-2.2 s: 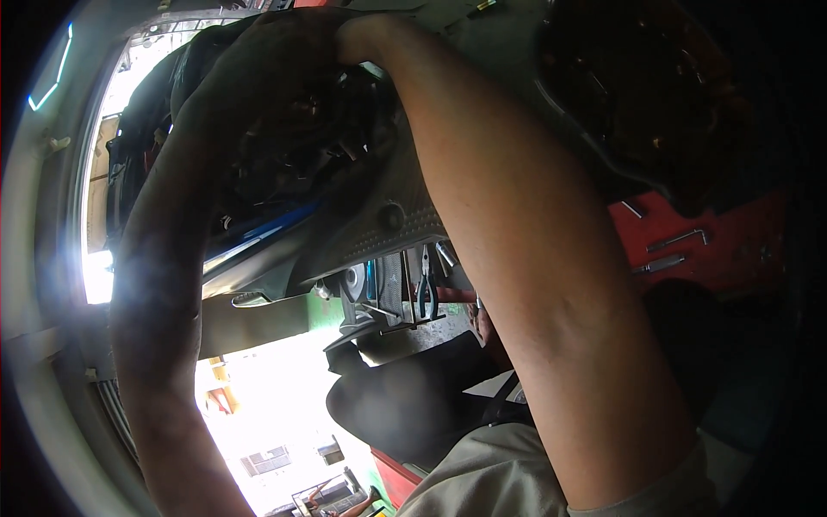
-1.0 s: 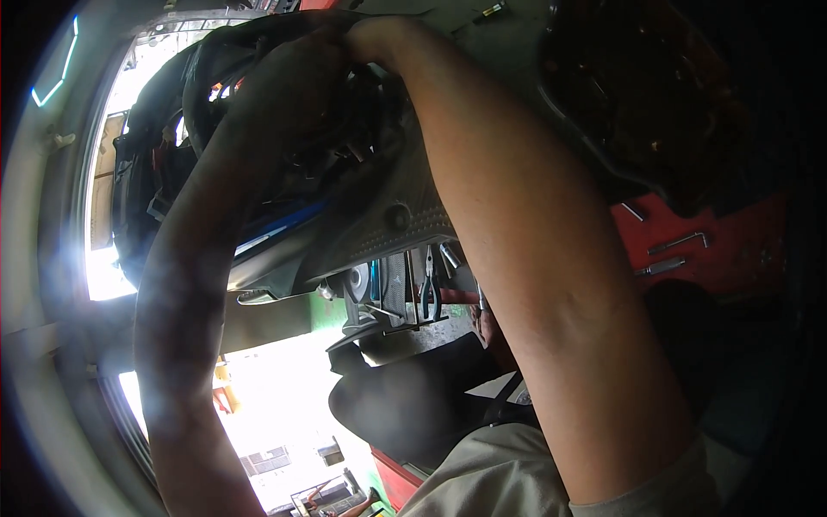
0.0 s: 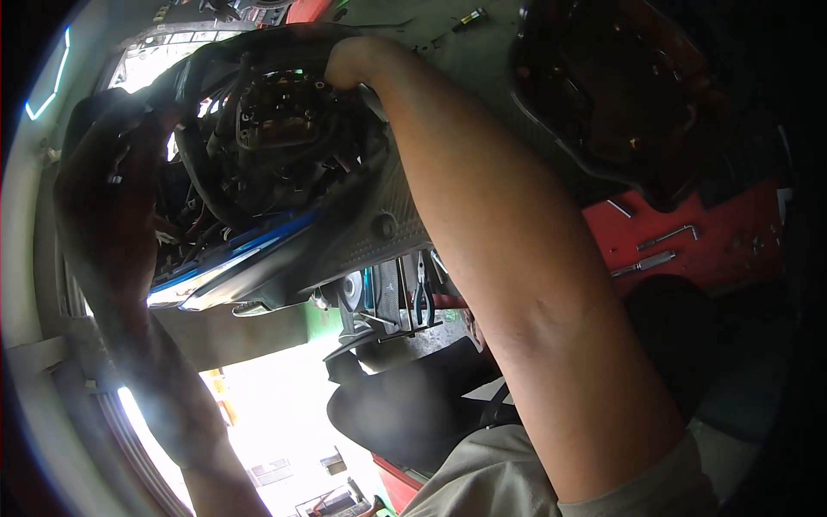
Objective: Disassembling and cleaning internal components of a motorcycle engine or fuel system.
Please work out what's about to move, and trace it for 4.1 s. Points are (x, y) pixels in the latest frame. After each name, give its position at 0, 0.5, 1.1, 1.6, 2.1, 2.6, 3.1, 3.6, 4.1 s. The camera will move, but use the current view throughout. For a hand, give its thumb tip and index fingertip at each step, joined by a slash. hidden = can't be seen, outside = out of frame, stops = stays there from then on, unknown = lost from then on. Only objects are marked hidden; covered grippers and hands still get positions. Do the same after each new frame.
metal feeler gauge: (372, 103) hidden hidden hidden (386, 89) (385, 89) (383, 88) (384, 94) (378, 108)
small metal adjusting tool: (116, 174) (121, 171) (116, 187) (109, 214) (419, 299) hidden hidden hidden hidden
left hand: (157, 125)/(152, 105) (94, 184)/(106, 146) (81, 218)/(96, 170) (74, 253)/(91, 204) (432, 305)/(430, 298) (474, 272)/(473, 271) (472, 283)/(470, 280) (239, 179)/(250, 153) (289, 159)/(285, 157)
right hand: (335, 81)/(334, 77) (326, 97)/(332, 82) (327, 86)/(330, 82) (325, 86)/(328, 83) (347, 84)/(355, 92) (351, 75)/(356, 77) (356, 82)/(340, 86) (346, 85)/(346, 82) (333, 86)/(341, 81)

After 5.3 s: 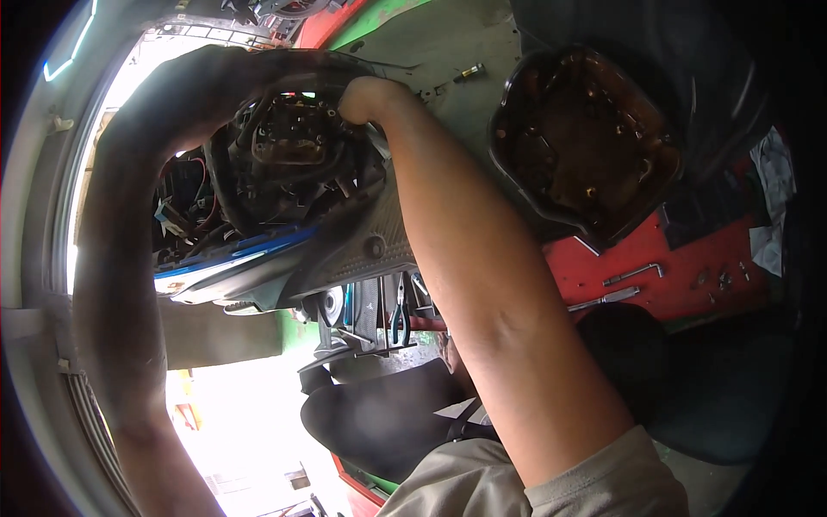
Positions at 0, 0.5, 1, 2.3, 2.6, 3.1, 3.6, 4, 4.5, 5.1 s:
left hand: (250, 84)/(284, 65) (228, 90)/(248, 78) (228, 107)/(248, 94) (258, 106)/(260, 96) (257, 111)/(261, 101) (245, 114)/(262, 96) (235, 115)/(253, 96) (256, 125)/(266, 107) (304, 149)/(299, 141) (300, 138)/(295, 138)

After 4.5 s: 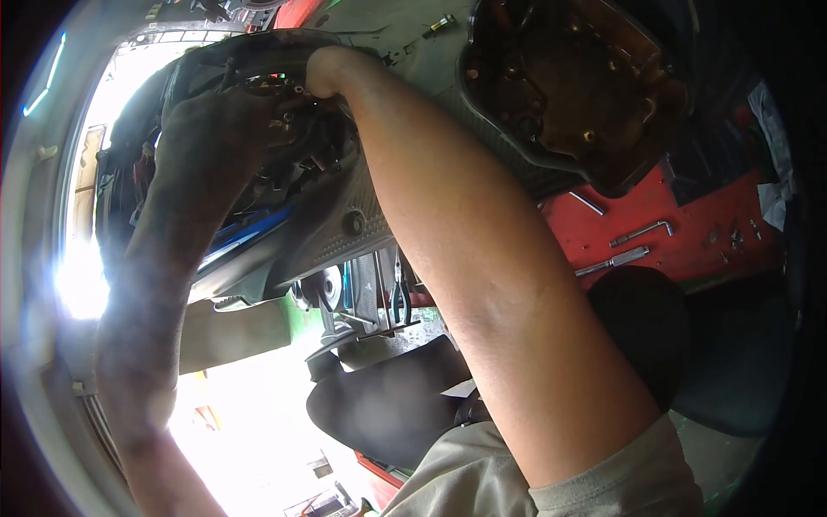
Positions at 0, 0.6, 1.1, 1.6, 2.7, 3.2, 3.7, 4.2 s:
offset ring wrench: (229, 75) (229, 72) hidden hidden (163, 206) (122, 247) (153, 219) (148, 204)
left hand: (269, 128)/(263, 121) (265, 119)/(261, 120) (248, 102)/(252, 99) (240, 88)/(257, 80) (122, 268)/(133, 227) (97, 299)/(110, 255) (110, 278)/(123, 231) (108, 268)/(125, 215)
right hand: (320, 85)/(318, 85) (319, 85)/(319, 84) (319, 86)/(318, 83) (320, 89)/(319, 86) (320, 98)/(322, 94) (321, 94)/(326, 85) (317, 102)/(322, 103) (319, 93)/(322, 86)

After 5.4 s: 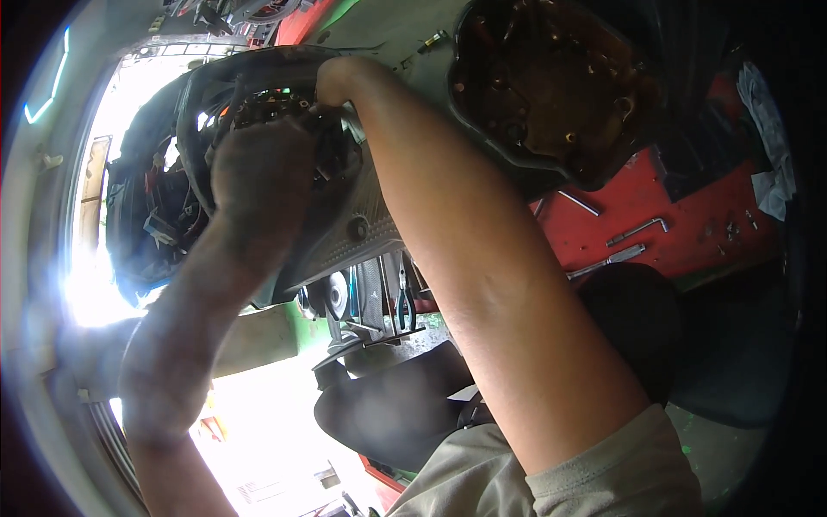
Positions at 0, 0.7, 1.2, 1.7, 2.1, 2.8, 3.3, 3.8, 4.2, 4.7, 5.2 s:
offset ring wrench: hidden hidden (188, 128) (173, 289) (166, 335) (201, 328) (192, 377) (201, 372) (201, 371) (205, 372) (254, 321)
metal feeler gauge: (351, 125) (351, 126) (362, 129) (363, 135) (325, 182) (228, 341) (219, 356) (226, 348) (226, 347) (228, 348) (287, 340)
left hand: (284, 156)/(286, 157) (265, 134)/(257, 143) (168, 224)/(170, 211) (151, 343)/(147, 315) (173, 378)/(162, 347) (253, 353)/(232, 342) (214, 367)/(223, 356) (227, 359)/(224, 353) (227, 358)/(230, 357) (234, 354)/(229, 367) (293, 344)/(282, 350)
right hand: (324, 99)/(324, 94) (329, 98)/(330, 98) (333, 106)/(333, 102) (329, 109)/(331, 103) (344, 95)/(346, 89) (186, 297)/(188, 279) (341, 97)/(349, 80) (350, 97)/(354, 84) (349, 96)/(355, 81) (350, 94)/(355, 77) (292, 287)/(329, 271)

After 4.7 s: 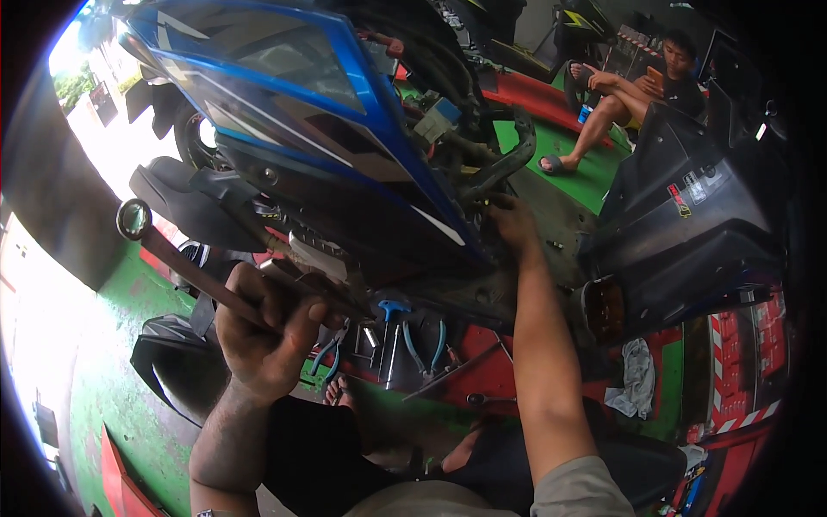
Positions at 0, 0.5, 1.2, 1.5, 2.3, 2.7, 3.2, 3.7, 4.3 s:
offset ring wrench: (194, 274) (320, 280) (293, 269) (241, 313) (357, 342) stops
metal feeler gauge: (320, 291) (361, 332) (352, 343) (353, 359) hidden hidden hidden hidden hidden
left hand: (321, 304)/(275, 311) (360, 340)/(331, 337) (344, 347)/(331, 302) (262, 358)/(256, 338) (267, 366)/(276, 352) (201, 316)/(219, 306) (453, 409)/(480, 373) (538, 406)/(545, 387) (642, 358)/(633, 350)
right hand: (481, 203)/(484, 195) (492, 305)/(474, 310) (359, 362)/(357, 346) (368, 368)/(373, 359) (501, 424)/(495, 391) (698, 446)/(676, 394) (638, 423)/(645, 413) (657, 382)/(650, 382) (657, 408)/(637, 375)

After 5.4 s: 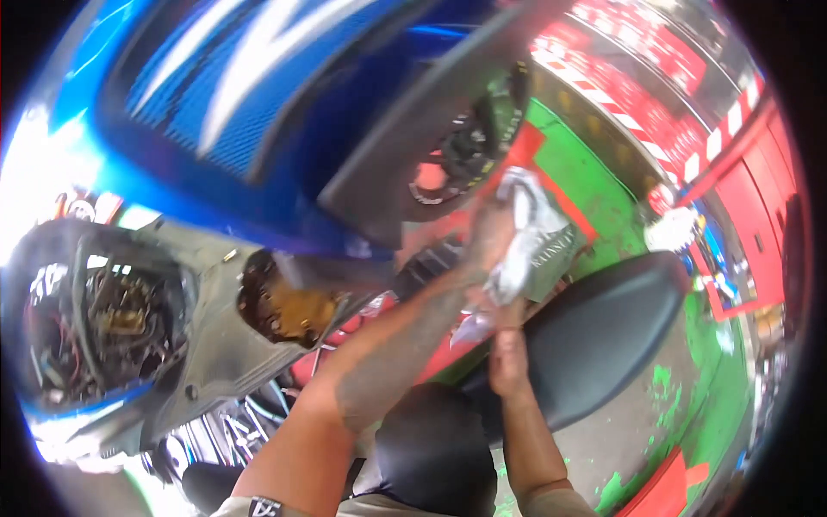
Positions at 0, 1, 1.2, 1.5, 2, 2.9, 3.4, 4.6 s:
white cloth rag: (519, 239) (530, 235) (505, 266) stops
left hand: (534, 210)/(528, 210) (270, 503)/(264, 468) outside/(251, 488) (269, 503)/(272, 486) (268, 503)/(270, 483) (267, 510)/(264, 481) (261, 506)/(263, 481) (262, 513)/(254, 481)
right hand: (532, 321)/(518, 267) (535, 250)/(555, 224) (389, 325)/(378, 300) (134, 286)/(141, 275) (120, 275)/(120, 263) (125, 265)/(124, 254) (122, 267)/(122, 259) (174, 287)/(175, 276)

